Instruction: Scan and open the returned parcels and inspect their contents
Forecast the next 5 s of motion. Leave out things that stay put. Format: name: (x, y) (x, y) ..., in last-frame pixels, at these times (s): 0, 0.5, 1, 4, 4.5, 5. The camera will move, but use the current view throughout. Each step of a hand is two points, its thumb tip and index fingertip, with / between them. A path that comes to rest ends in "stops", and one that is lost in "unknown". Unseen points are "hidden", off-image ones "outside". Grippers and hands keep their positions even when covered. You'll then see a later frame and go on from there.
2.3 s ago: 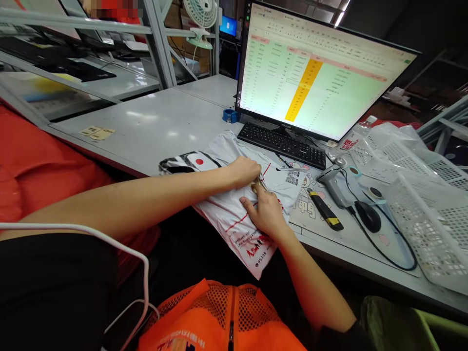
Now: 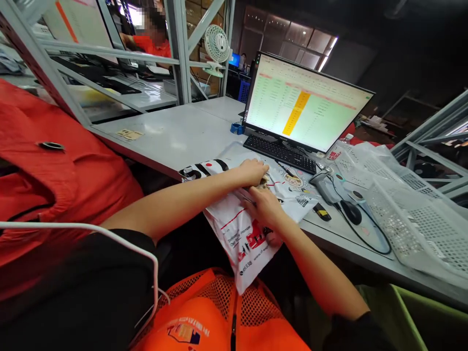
white mailer bag with red and black print: (249, 210) (239, 187) (243, 190) hidden hidden hidden
yellow and white garment pouch: (250, 185) (252, 180) (245, 205) (243, 171) (243, 166) (243, 170)
yellow and white garment pouch: hidden hidden hidden (222, 205) (238, 202) (243, 216)
black and yellow utility knife: (320, 211) (320, 211) (320, 211) (316, 196) (315, 204) (315, 204)
left hand: (262, 178)/(264, 172) (247, 140)/(249, 140) (232, 129)/(227, 131) (219, 147)/(220, 156) (224, 156)/(223, 157) (245, 206)/(251, 180)
right hand: (242, 201)/(246, 199) (231, 204)/(239, 207) (243, 235)/(247, 249) (320, 194)/(319, 190) (319, 196)/(332, 194) unknown

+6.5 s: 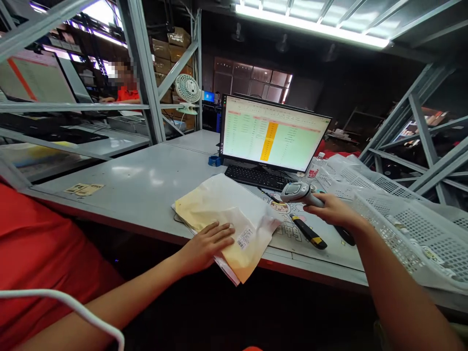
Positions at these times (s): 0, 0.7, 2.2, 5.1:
yellow and white garment pouch: (228, 218) (220, 244) (201, 240) hidden
grey handheld barcode scanner: (301, 195) (334, 187) (308, 202) (314, 208)
left hand: (220, 254)/(235, 242) (210, 173)/(207, 178) (190, 192)/(188, 199) unknown
right hand: (303, 209)/(307, 210) (332, 207)/(340, 207) (300, 195)/(306, 192) (321, 203)/(320, 202)

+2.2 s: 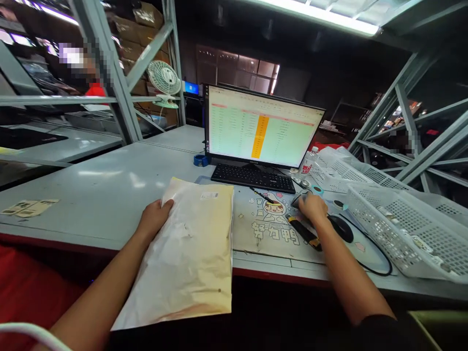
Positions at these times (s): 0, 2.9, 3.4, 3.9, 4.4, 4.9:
grey handheld barcode scanner: (303, 201) (311, 209) (303, 205) stops
right hand: (295, 194)/(301, 190) (319, 204)/(317, 201) (302, 213)/(308, 205) stops

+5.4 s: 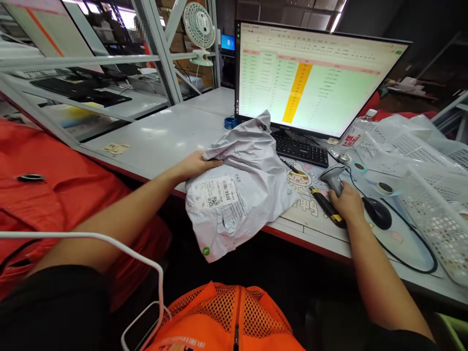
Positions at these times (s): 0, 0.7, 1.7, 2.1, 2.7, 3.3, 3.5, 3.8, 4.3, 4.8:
grey handheld barcode scanner: (334, 180) (331, 198) (339, 189) stops
black and yellow utility knife: (328, 208) (328, 208) (328, 208) (328, 208) (328, 208) (328, 208) (328, 208) (328, 208) (317, 198) (300, 188)
pale grey mailer bag with green print: (238, 190) (245, 192) (220, 190) (220, 190) (216, 186) (220, 188) (218, 190) (220, 187) (221, 189) (225, 179)
black computer mouse: (377, 213) hidden (369, 199) (372, 209) (369, 208) (376, 214) stops
left hand: (225, 162)/(221, 160) (238, 157)/(236, 156) (201, 155)/(198, 162) (199, 156)/(198, 162) (198, 156)/(195, 161) (198, 157)/(195, 162) (198, 156)/(196, 162) (198, 156)/(197, 161) (199, 154)/(191, 147) (215, 182)/(219, 179)
right hand: (332, 191)/(343, 183) (337, 224)/(337, 217) (357, 192)/(359, 187) (361, 208)/(367, 197) (364, 208)/(370, 201) (299, 159)/(304, 149) (296, 159)/(305, 151) (290, 156)/(300, 149) (312, 196)/(314, 187) (300, 194)/(298, 183)

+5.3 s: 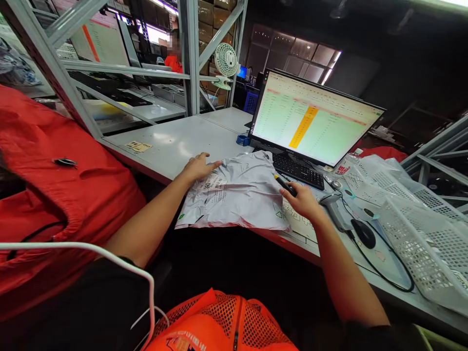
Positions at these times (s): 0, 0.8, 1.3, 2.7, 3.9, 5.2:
black and yellow utility knife: (287, 186) (256, 204) (310, 204) (315, 219) stops
pale grey mailer bag with green print: (235, 193) (235, 188) (242, 190) (242, 189) (248, 187) (238, 204)
left hand: (220, 163)/(208, 157) (232, 190)/(235, 190) (248, 193)/(243, 181) (252, 185)/(243, 190) (247, 182)/(249, 181) (227, 144)/(230, 143)
right hand: (280, 190)/(281, 187) (255, 207)/(260, 205) (308, 209)/(311, 205) (257, 211)/(252, 210) (250, 216)/(251, 220) (226, 268)/(229, 277)

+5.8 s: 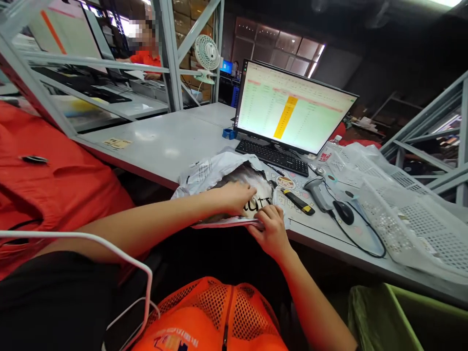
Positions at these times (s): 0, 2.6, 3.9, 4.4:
grey handheld barcode scanner: (319, 193) (319, 193) (318, 179) hidden
yellow and white garment pouch: (250, 193) (274, 176) (250, 198) (248, 194)
left hand: (248, 217)/(258, 197) (202, 158)/(193, 159) (273, 239)/(280, 213) (276, 225)/(279, 202)
right hand: (250, 223)/(253, 225) (286, 194)/(286, 190) (313, 187)/(315, 189) unknown

